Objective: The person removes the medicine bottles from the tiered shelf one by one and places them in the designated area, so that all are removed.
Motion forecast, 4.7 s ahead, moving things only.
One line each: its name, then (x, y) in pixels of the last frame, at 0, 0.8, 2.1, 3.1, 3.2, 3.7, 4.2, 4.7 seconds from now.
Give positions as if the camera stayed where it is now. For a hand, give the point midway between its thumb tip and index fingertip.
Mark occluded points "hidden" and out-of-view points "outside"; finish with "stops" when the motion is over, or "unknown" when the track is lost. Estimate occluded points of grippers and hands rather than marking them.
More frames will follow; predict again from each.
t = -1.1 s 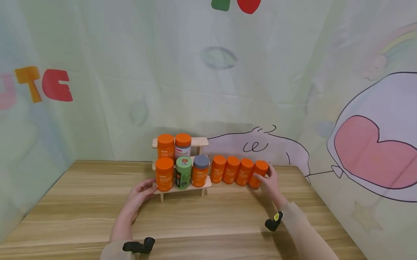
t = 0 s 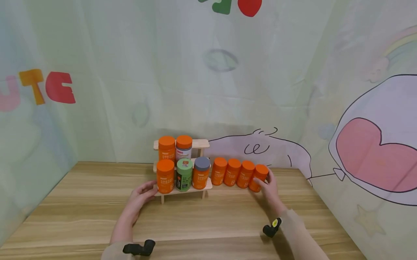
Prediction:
right hand: (250, 171) (250, 171) (235, 138) (187, 133) (183, 135) (177, 141) stops

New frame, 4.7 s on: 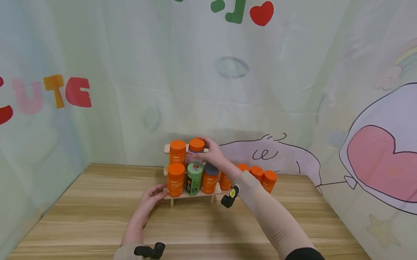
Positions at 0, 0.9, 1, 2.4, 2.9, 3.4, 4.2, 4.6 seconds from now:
white-label bottle with orange cap: (196, 151) (225, 145) (230, 146) (237, 182) (234, 186) (231, 189) stops
right hand: (188, 145) (218, 135) (222, 138) (228, 172) (226, 178) (223, 180) stops

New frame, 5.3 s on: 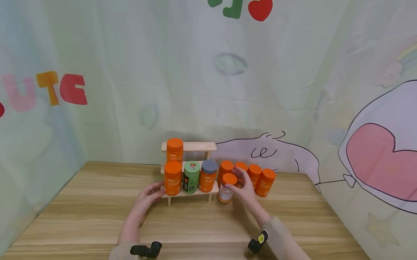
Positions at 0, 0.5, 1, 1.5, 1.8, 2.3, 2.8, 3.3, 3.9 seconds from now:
orange medicine bottle: (175, 151) (175, 151) (175, 151) (175, 151) (175, 151) (175, 151) (175, 151) (175, 151) (187, 145)
right hand: (222, 174) (223, 160) (207, 147) (184, 140) (175, 139) (169, 144) (167, 146) (168, 146) (180, 138)

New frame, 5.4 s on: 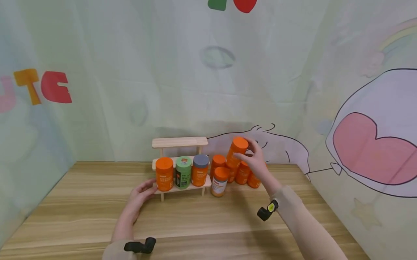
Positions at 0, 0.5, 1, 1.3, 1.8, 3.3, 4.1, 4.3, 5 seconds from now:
orange medicine bottle: (237, 152) (241, 163) (239, 175) (236, 179) stops
right hand: (230, 145) (234, 155) (231, 166) (229, 171) (227, 173) (227, 174) (228, 169) (225, 164) (200, 157)

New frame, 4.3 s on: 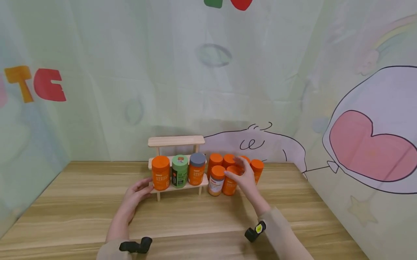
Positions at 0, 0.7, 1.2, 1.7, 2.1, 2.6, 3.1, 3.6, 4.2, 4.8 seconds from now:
orange bottle with grey cap: (196, 169) (196, 169) (197, 170) (197, 170) (204, 161) (223, 152) (243, 154) (255, 162) (249, 175) (245, 181)
right hand: (222, 163) (197, 156) (188, 160) (188, 160) (197, 153) (215, 143) (235, 145) (247, 153) (241, 166) (237, 173)

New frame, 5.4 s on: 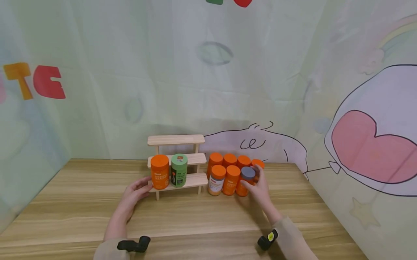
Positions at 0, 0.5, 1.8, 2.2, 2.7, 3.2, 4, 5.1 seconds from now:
green medicine bottle: (179, 170) (179, 170) (179, 170) (179, 170) (179, 170) (180, 169) (206, 159) (265, 161)
right hand: (240, 171) (237, 158) (179, 159) (171, 162) (171, 163) (172, 163) (198, 152) (256, 154)

